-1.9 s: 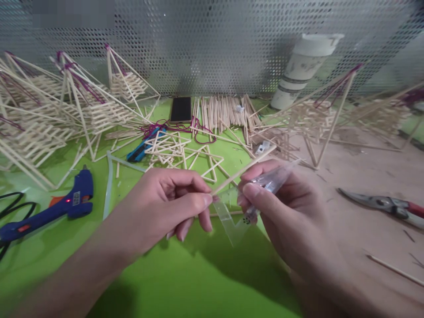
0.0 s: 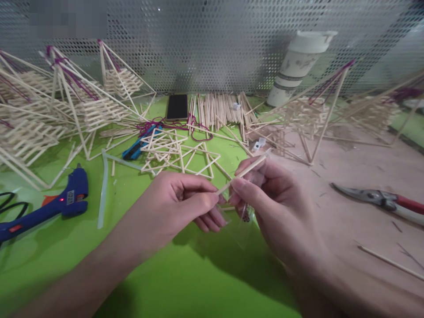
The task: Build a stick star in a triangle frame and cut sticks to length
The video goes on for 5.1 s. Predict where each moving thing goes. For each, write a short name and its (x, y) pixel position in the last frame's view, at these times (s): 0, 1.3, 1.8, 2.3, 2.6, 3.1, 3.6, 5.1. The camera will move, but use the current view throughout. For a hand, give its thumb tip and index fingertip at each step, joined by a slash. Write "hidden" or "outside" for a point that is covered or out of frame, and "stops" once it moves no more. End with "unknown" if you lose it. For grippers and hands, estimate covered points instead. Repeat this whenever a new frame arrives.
clear plastic set square: (246, 198) (272, 151) hidden hidden hidden hidden hidden hidden
red and white pruning shears: (384, 201) (384, 201) (378, 196) (308, 182) (251, 171) (230, 194) (227, 192) hidden
wooden stick: (240, 177) (220, 154) (227, 154) (204, 134) (180, 137) (193, 142) (214, 141) (208, 154)
left hand: (220, 195)/(231, 210) (205, 174)/(207, 183) (214, 177)/(219, 188) (194, 161)/(204, 171) (179, 149)/(187, 156) (188, 157)/(198, 163) (194, 167)/(210, 173) (193, 169)/(192, 179)
right hand: (231, 176)/(238, 187) (285, 156)/(281, 149) (405, 213)/(406, 220) unknown

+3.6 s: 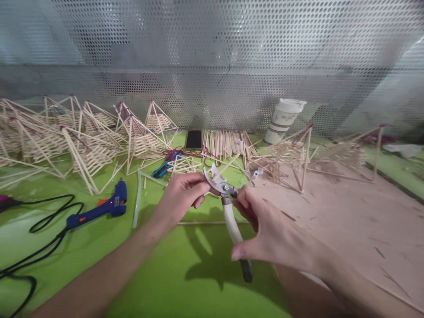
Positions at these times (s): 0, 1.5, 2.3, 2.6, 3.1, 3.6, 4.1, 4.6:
red and white pruning shears: (232, 210) hidden (242, 230) (242, 229) (241, 228) (240, 224) (229, 193) (259, 213)
wooden stick: (224, 169) (219, 177) (224, 173) (225, 172) (225, 172) (227, 171) (209, 171) hidden
left hand: (211, 185)/(221, 189) (209, 186)/(208, 193) (210, 186)/(210, 194) (212, 185)/(210, 195) (211, 185)/(210, 194) (212, 185)/(212, 193) (204, 176)/(203, 186) (226, 186)/(227, 192)

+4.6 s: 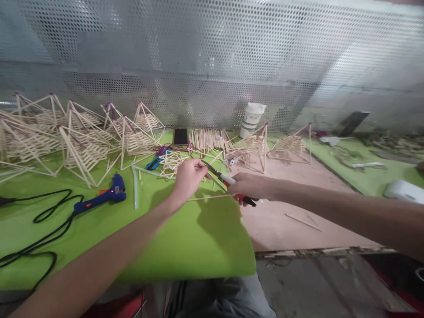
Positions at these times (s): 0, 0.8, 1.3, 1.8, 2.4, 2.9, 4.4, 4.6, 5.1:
clear plastic set square: hidden hidden hidden hidden (231, 164) (233, 165) (221, 182) stops
red and white pruning shears: (231, 184) (239, 175) (263, 179) (269, 181) (276, 183) stops
wooden stick: hidden hidden hidden hidden hidden (210, 170) (212, 181) stops
short wooden stick: hidden hidden hidden hidden hidden (197, 161) (198, 171) stops
left hand: (208, 169)/(209, 173) (209, 174)/(207, 176) (189, 169)/(188, 175) (152, 160)/(149, 157) (158, 153)/(157, 158) (213, 169)/(210, 170) (214, 181)/(213, 180) (214, 181)/(213, 179) (216, 177)/(213, 181)
right hand: (227, 195)/(234, 197) (240, 186)/(242, 185) (260, 185)/(273, 189) unknown

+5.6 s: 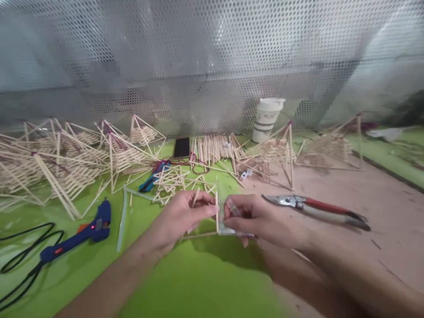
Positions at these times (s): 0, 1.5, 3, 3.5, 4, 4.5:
clear plastic set square: (229, 216) (230, 217) (230, 217) (230, 216) (247, 177) hidden
left hand: (222, 212)/(217, 214) (222, 214)/(217, 212) (220, 212)/(218, 211) (220, 211)/(217, 211) (221, 208)/(218, 209) (225, 217)/(221, 221)
right hand: (222, 227)/(226, 228) (222, 228)/(227, 227) (221, 226)/(229, 228) (222, 227)/(228, 229) (245, 195)/(240, 184) (240, 193)/(239, 190)

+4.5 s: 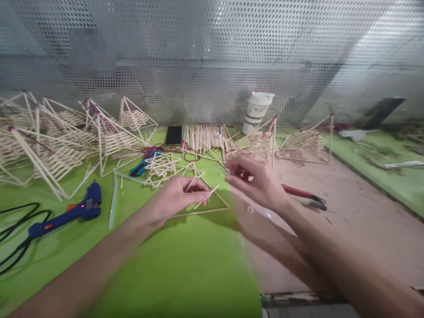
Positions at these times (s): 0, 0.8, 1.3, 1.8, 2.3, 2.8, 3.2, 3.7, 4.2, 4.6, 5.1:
wooden stick: (207, 197) (213, 184) (199, 231) (199, 227) stops
short wooden stick: (190, 184) (172, 179) (173, 182) (186, 172) (194, 175) hidden hidden hidden (164, 152) (175, 162) (191, 177)
long wooden stick: hidden hidden hidden hidden hidden hidden hidden hidden (212, 137) (190, 150) (191, 168)
left hand: (211, 195)/(207, 200) (164, 153)/(179, 157) (171, 155)/(184, 160) (193, 178)/(201, 182) (194, 176)/(200, 183) (197, 194)/(199, 203) (162, 154)/(172, 152) (162, 156)/(171, 156) (168, 158)/(173, 156) (180, 158)/(178, 157) (195, 169)/(198, 166)
right hand: (226, 176)/(226, 174) (220, 185)/(219, 191) (206, 231)/(210, 231) (206, 229)/(209, 227) (213, 207)/(218, 210) (230, 150)/(224, 151) (211, 144)/(213, 139) (212, 141)/(215, 136) (206, 138)/(210, 134) (198, 177)/(199, 180) (197, 188)/(196, 188)

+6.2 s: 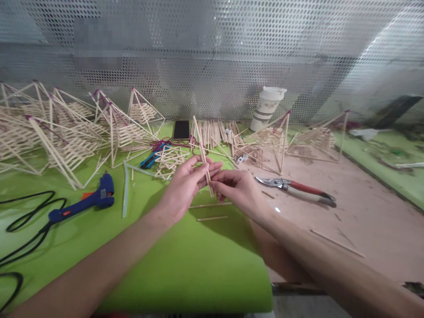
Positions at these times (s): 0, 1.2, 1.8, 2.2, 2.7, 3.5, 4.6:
red and white pruning shears: (295, 189) (295, 189) (295, 189) (295, 189) (295, 189) (294, 188) (308, 197)
short wooden stick: (207, 177) (207, 169) (173, 154) (173, 156) (164, 151) (188, 172) (204, 180)
long wooden stick: (203, 155) (204, 150) (157, 128) (160, 133) (147, 124) (192, 145) (189, 199)
left hand: (211, 166)/(213, 164) (214, 164)/(214, 164) (168, 133)/(175, 133) (169, 135)/(176, 135) (161, 131)/(168, 133) (199, 152)/(205, 157) (215, 175)/(221, 185)
right hand: (210, 185)/(210, 191) (209, 186)/(211, 196) (261, 144)/(247, 163) (246, 155)/(240, 175) (248, 149)/(243, 166) (293, 189)/(298, 196) (215, 165)/(213, 169)

